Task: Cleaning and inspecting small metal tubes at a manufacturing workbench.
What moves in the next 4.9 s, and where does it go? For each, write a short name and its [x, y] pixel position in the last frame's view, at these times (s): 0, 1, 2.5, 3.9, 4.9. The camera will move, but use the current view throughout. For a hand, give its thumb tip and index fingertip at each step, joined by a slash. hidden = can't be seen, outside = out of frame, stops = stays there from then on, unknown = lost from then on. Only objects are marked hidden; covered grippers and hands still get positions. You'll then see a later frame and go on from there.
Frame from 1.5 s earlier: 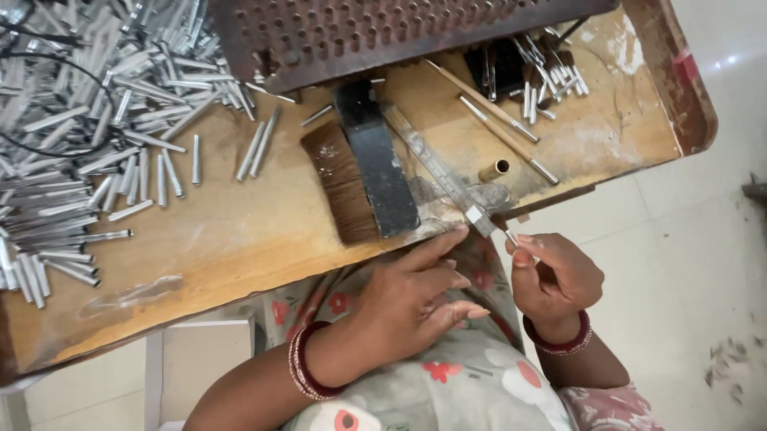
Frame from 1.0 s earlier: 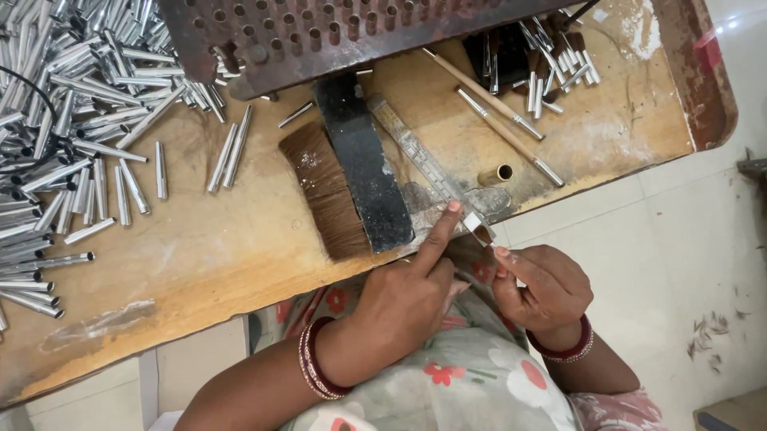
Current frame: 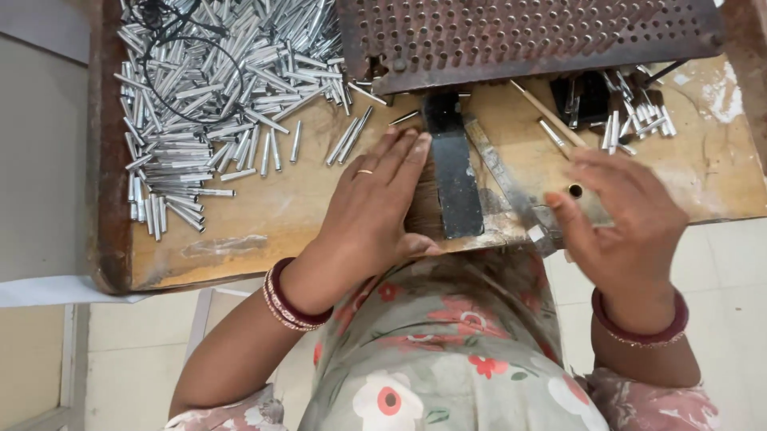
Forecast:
left hand: [434, 250]/[423, 131] [390, 258]/[364, 160] [479, 255]/[476, 260] [534, 217]/[534, 140] [386, 185]/[376, 175]
right hand: [553, 190]/[574, 168] [505, 242]/[486, 195] [480, 266]/[495, 234] [576, 218]/[654, 160] [539, 193]/[568, 190]

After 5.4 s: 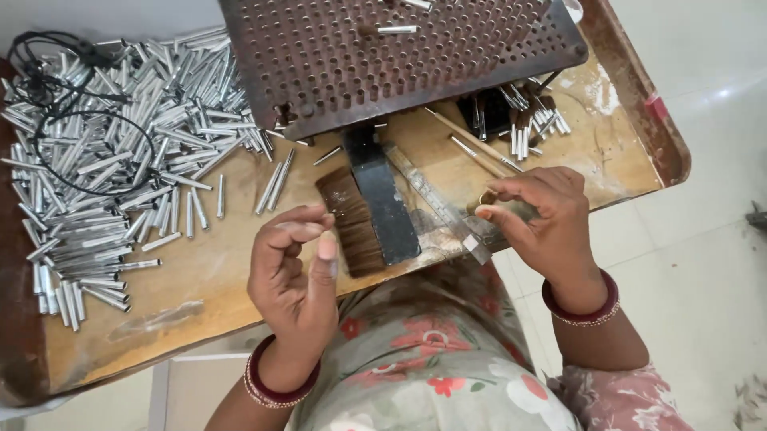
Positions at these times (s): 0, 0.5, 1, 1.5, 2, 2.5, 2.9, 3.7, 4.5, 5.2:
silver metal tube: hidden hidden hidden hidden hidden [450, 284] [440, 273] [437, 287] [428, 287] [459, 280]
tuft of brown bristles: [489, 196] [496, 218] [478, 250] [464, 250] [487, 220] [466, 256] [469, 268] [462, 288] hidden hidden
left hand: [327, 243]/[314, 233] [423, 243]/[411, 212] [459, 253]/[459, 258] [437, 267]/[431, 255] [195, 186]/[188, 168] [449, 287]/[452, 281] [423, 275]/[424, 264] [418, 290]/[424, 279] [414, 293]/[419, 283] [387, 293]/[400, 279]
right hand: [479, 213]/[495, 191] [512, 210]/[507, 206] [493, 268]/[489, 239] [470, 244]/[476, 245] [491, 229]/[496, 222] [474, 263]/[475, 252] [490, 269]/[478, 255] [474, 282]/[476, 274] [464, 293]/[470, 262] [471, 283]/[479, 266]

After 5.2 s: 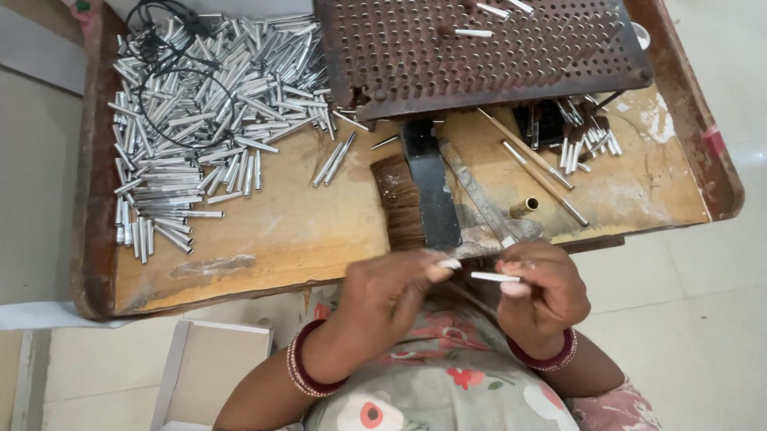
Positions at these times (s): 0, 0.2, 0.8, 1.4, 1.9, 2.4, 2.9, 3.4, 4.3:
short metal-tipped wooden rod: [545, 183] [545, 183] [541, 182] [471, 260] [533, 183] stops
silver metal tube: [495, 277] [486, 246] [405, 218] [413, 229] [453, 256] [475, 293] [476, 285] [521, 284] [503, 295]
tuft of brown bristles: hidden hidden hidden [390, 215] [434, 245] [447, 261] [462, 277] [516, 268] [501, 276]
left hand: [424, 278]/[442, 265] [387, 214]/[385, 180] [404, 223]/[402, 222] [408, 232]/[407, 228] [446, 260]/[444, 250] [448, 276]/[455, 274] [466, 294]/[470, 273] [483, 305]/[480, 276] [506, 301]/[497, 298]
right hand: [508, 281]/[517, 266] [500, 263]/[505, 246] [546, 191]/[557, 189] [478, 263]/[483, 257] [520, 227]/[530, 215] [479, 299]/[488, 281] [478, 302]/[494, 284] [514, 297]/[532, 285] [501, 314]/[515, 314]

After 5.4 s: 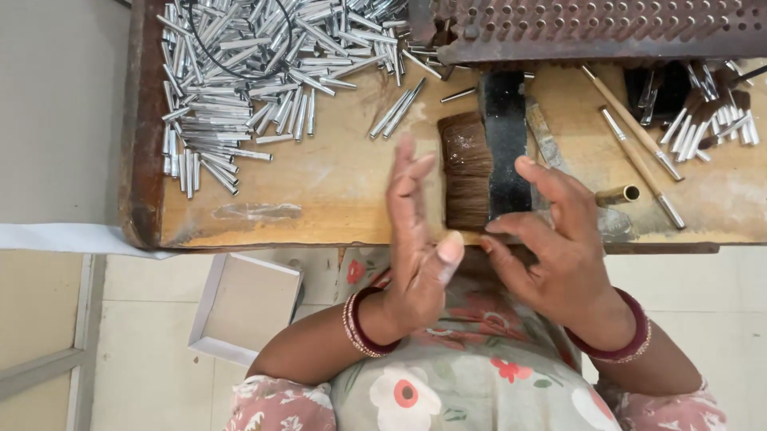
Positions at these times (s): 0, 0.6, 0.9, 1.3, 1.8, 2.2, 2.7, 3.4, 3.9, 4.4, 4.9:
brass cylinder cup: [616, 195] [616, 195] [616, 195] [616, 195] [616, 195] [616, 195] [616, 195] [645, 187] [646, 188] [629, 182] [629, 182]
tuft of brown bristles: hidden [472, 211] [506, 215] [538, 245] [669, 196] [655, 199] [654, 193] [651, 185] [652, 185] [656, 206] [660, 233]
left hand: [452, 242]/[432, 156] [464, 225]/[463, 200] [467, 226]/[469, 213] [535, 248]/[525, 254] [563, 270]/[549, 266] [645, 225]/[689, 146] [619, 197]/[675, 134] [438, 163]/[440, 171] [452, 173]/[437, 163] [453, 172]/[439, 163] [629, 239]/[627, 189]
right hand: [491, 236]/[499, 220] [483, 209]/[490, 206] [519, 213]/[526, 208] [547, 251]/[561, 246] [699, 201]/[693, 197] [668, 189]/[670, 189] [613, 236]/[678, 169] [618, 192]/[643, 180] [616, 193]/[646, 183] [645, 182]/[665, 177] [713, 245]/[690, 228]

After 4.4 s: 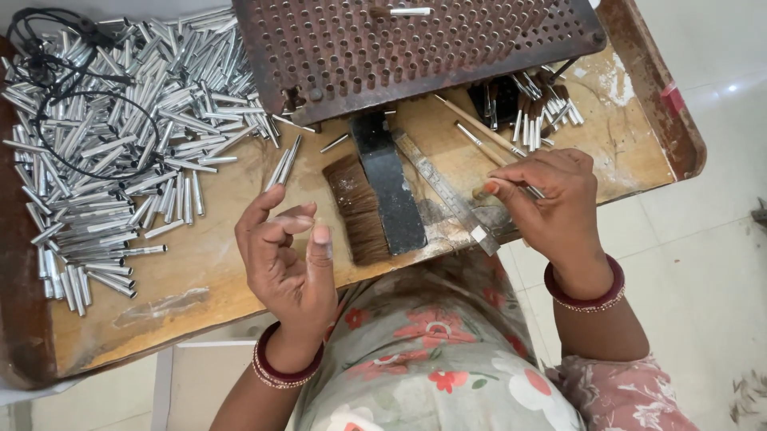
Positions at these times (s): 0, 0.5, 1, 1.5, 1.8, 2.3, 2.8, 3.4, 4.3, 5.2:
short metal-tipped wooden rod: [499, 160] [499, 160] [499, 160] [499, 160] [499, 160] [499, 160] [499, 160] [499, 160] [499, 160] [459, 271]
silver metal tube: hidden hidden hidden hidden hidden [458, 283] [448, 272] [447, 283] [434, 282] [365, 231]
tuft of brown bristles: [496, 206] [497, 230] [470, 247] [493, 238] [501, 226] [463, 256] [468, 269] hidden hidden hidden
left hand: [321, 227]/[304, 223] [457, 248]/[449, 207] [460, 252]/[459, 262] [296, 192]/[299, 172] [208, 156]/[203, 146] [450, 292]/[455, 280] [425, 276]/[425, 264] [425, 285]/[424, 274] [433, 292]/[434, 274] [364, 240]/[366, 227]
right hand: [485, 187]/[497, 180] [530, 230]/[517, 219] [474, 269]/[480, 234] [512, 239]/[513, 229] [517, 230]/[519, 220] [485, 254]/[481, 244] [484, 268]/[477, 258] [451, 300]/[461, 271] [455, 294]/[456, 271] [469, 268]/[475, 260]

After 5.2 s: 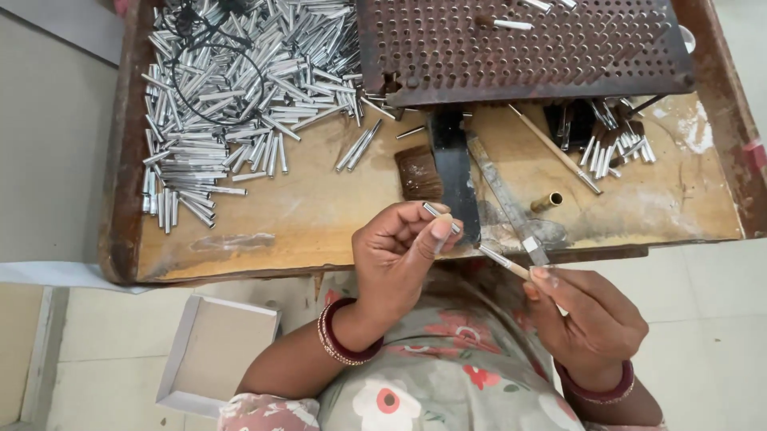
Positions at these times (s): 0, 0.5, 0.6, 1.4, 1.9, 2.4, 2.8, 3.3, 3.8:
short metal-tipped wooden rod: [525, 275] [581, 249] [583, 197] [551, 188] stops
silver metal tube: [441, 218] [456, 233] [471, 238] [504, 290] [514, 281] [566, 281] [555, 296] [521, 297] hidden
tuft of brown bristles: hidden [438, 223] [456, 229] [493, 251] [517, 265] [559, 261] [543, 274] [524, 282] hidden
left hand: [440, 226]/[442, 215] [459, 240]/[451, 239] [473, 248]/[466, 243] [483, 266]/[484, 268] [509, 292]/[505, 276] [518, 320]/[515, 295] [509, 334]/[495, 308] [518, 303]/[514, 300] [433, 253]/[419, 197]
right hand: [533, 276]/[543, 269] [568, 236]/[584, 228] [592, 213]/[599, 204] [506, 301]/[518, 285] [502, 293]/[521, 288] [564, 289]/[582, 280] [565, 299]/[561, 291] [516, 325]/[531, 321] [559, 200]/[577, 180]

